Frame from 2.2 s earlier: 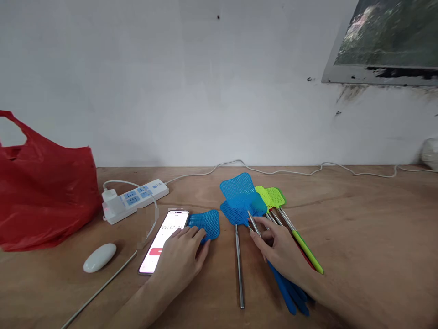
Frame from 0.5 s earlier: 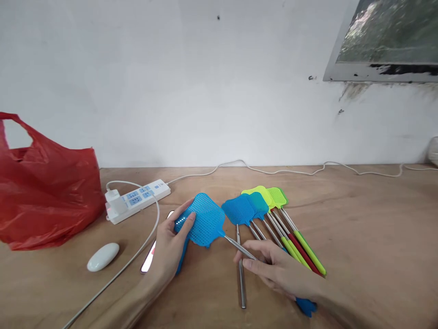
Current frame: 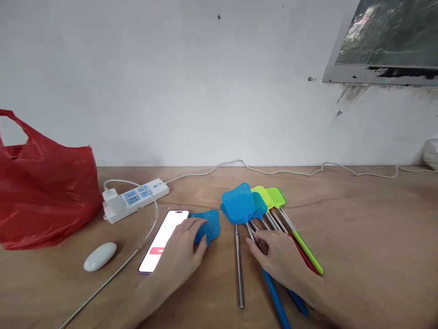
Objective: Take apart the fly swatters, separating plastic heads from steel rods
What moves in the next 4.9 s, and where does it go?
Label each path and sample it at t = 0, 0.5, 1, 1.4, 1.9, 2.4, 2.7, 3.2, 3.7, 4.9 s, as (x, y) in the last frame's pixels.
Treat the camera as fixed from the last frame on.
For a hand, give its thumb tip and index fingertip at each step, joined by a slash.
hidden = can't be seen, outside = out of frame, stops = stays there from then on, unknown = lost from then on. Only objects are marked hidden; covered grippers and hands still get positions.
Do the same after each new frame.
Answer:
telescopic steel rod: (240, 267) (240, 267) (252, 283) (252, 283) (251, 283) (251, 283) (252, 284) (260, 284) (247, 256) (249, 255)
blue handle grip: hidden hidden hidden hidden hidden (202, 240) (195, 262) (212, 258) (219, 263) (207, 255)
left hand: (203, 234)/(208, 223) (200, 237)/(209, 229) (202, 237)/(201, 242) (200, 235)/(199, 237) (202, 239)/(203, 241) (201, 237)/(206, 235) (197, 246)/(198, 242) (220, 257)/(220, 256) (225, 264)/(226, 263) (217, 249)/(217, 254)
right hand: (248, 238)/(266, 254) (255, 244)/(243, 240) (244, 259)/(246, 263) (244, 258)/(245, 265) (244, 258)/(245, 265) (244, 258)/(245, 265) (243, 258)/(245, 265) (253, 257)/(250, 255) (254, 240)/(254, 235) (251, 255)/(245, 253)

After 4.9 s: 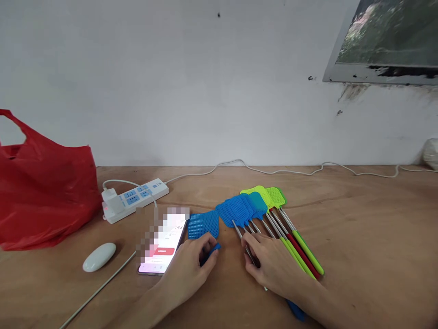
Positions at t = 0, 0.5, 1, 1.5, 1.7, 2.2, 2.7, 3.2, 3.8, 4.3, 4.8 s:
telescopic steel rod: (249, 255) (259, 231) (254, 232) (246, 237) (240, 246) (241, 255) (244, 246) (249, 251) (252, 239) (248, 248) (257, 238)
blue handle grip: (207, 255) (216, 258) (215, 263) (210, 262) (211, 264) (212, 268) (210, 266) (213, 271) (209, 266) (211, 274) (208, 272)
left hand: (217, 249)/(217, 254) (225, 254)/(223, 261) (228, 258)/(227, 263) (227, 254)/(224, 264) (228, 258)/(223, 271) (228, 263)/(218, 278) (227, 256)/(220, 273) (231, 263)/(223, 280) (229, 254)/(216, 276) (233, 264)/(221, 280) (229, 259)/(212, 279)
right hand: (251, 255)/(245, 253) (255, 225)/(250, 223) (256, 225)/(250, 230) (257, 225)/(256, 232) (246, 238)/(248, 246) (242, 248)/(257, 273) (253, 232)/(266, 256) (242, 243)/(255, 271) (260, 221)/(275, 246) (247, 237)/(263, 265) (263, 218)/(278, 243)

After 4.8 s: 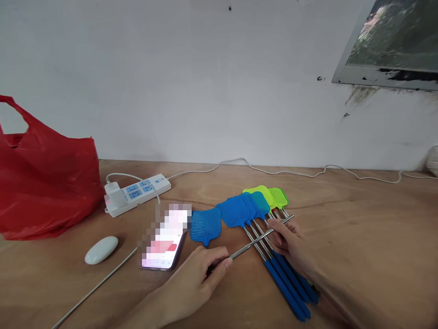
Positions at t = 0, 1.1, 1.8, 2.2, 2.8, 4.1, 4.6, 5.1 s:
telescopic steel rod: (260, 238) (260, 238) (246, 240) (243, 256) (242, 269) (250, 295) (253, 283) (253, 263)
blue handle grip: (211, 270) (210, 269) (206, 262) (207, 269) (208, 275) (211, 292) (199, 293) (211, 289)
left hand: (232, 258)/(215, 277) (233, 258)/(215, 278) (230, 255)/(212, 274) (231, 263)/(215, 284) (232, 271)/(211, 288) (243, 295)/(217, 315) (221, 287)/(198, 306) (240, 276)/(229, 294)
right hand: (268, 218)/(281, 243) (264, 223)/(276, 243) (264, 224)/(277, 248) (252, 245)/(258, 264) (256, 271)/(259, 282) (256, 304)/(268, 306) (292, 276)/(300, 294) (284, 267)/(269, 259)

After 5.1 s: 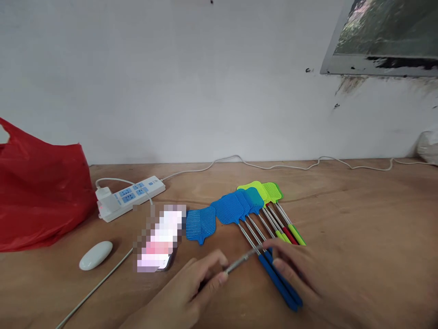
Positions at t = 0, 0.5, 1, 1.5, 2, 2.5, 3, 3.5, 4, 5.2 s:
telescopic steel rod: (245, 258) (221, 238) (233, 254) (240, 268) (235, 276) (239, 273) (237, 274) (236, 266) (237, 267) (236, 209)
blue handle grip: (203, 286) (246, 310) (282, 264) (317, 259) (315, 256) (332, 252) (328, 263) (279, 262) (269, 265) (264, 232)
left hand: (231, 272)/(222, 289) (224, 233)/(231, 231) (203, 243)/(203, 255) (222, 266)/(220, 279) (222, 278)/(208, 299) (209, 279)/(201, 300) (209, 274)/(206, 295) (202, 272)/(197, 293) (214, 268)/(210, 285) (193, 257)/(207, 243)
right hand: (274, 260)/(261, 253) (233, 283)/(232, 299) (261, 261)/(274, 277) (251, 271)/(254, 274) (250, 273)/(255, 285) (265, 269)/(273, 281) (260, 270)/(263, 283) (268, 265)/(274, 273) (261, 268)/(268, 278) (252, 226)/(247, 227)

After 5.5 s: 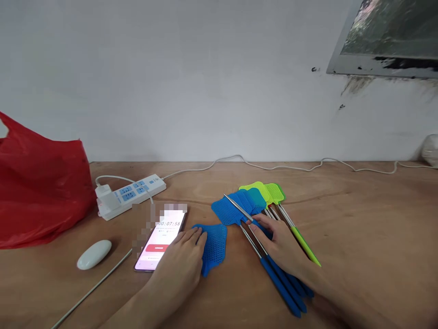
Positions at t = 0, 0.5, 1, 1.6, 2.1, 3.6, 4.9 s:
telescopic steel rod: (239, 207) (241, 206) (246, 204) (241, 230) (241, 233) (243, 241) (239, 239)
blue handle grip: (265, 230) (267, 230) (269, 232) (267, 239) (267, 241) (281, 247) (256, 259)
blue plastic swatter head: (209, 247) (215, 255) (206, 246) (197, 232) (197, 233) (202, 236) (218, 209)
left hand: (192, 255)/(208, 238) (228, 283)/(224, 236) (210, 227)/(204, 225) (198, 213)/(194, 214) (197, 214)/(193, 218) (198, 218)/(196, 226) (206, 226)/(208, 224)
right hand: (250, 222)/(246, 230) (252, 222)/(248, 225) (255, 223)/(248, 217) (250, 234)/(256, 241) (248, 236)/(253, 243) (249, 244)/(252, 250) (246, 246)/(239, 240)

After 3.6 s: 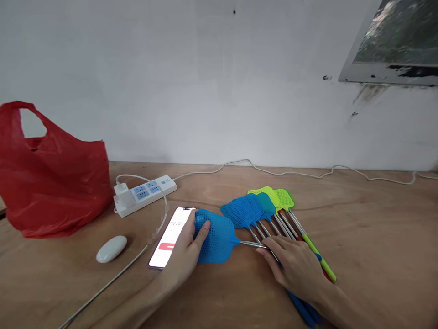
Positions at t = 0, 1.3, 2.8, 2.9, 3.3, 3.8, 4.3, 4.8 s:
telescopic steel rod: (255, 245) (251, 243) (251, 234) stops
blue handle grip: (294, 253) (268, 265) (277, 273) stops
blue plastic swatter head: (215, 237) (230, 211) (232, 207) stops
green fly swatter: (292, 212) (292, 212) hidden hidden (306, 214) (287, 228) (296, 238) (301, 239)
left hand: (211, 219)/(208, 227) (219, 228)/(220, 225) (224, 253)/(229, 257) stops
right hand: (261, 248)/(263, 254) (257, 250)/(250, 243) unknown

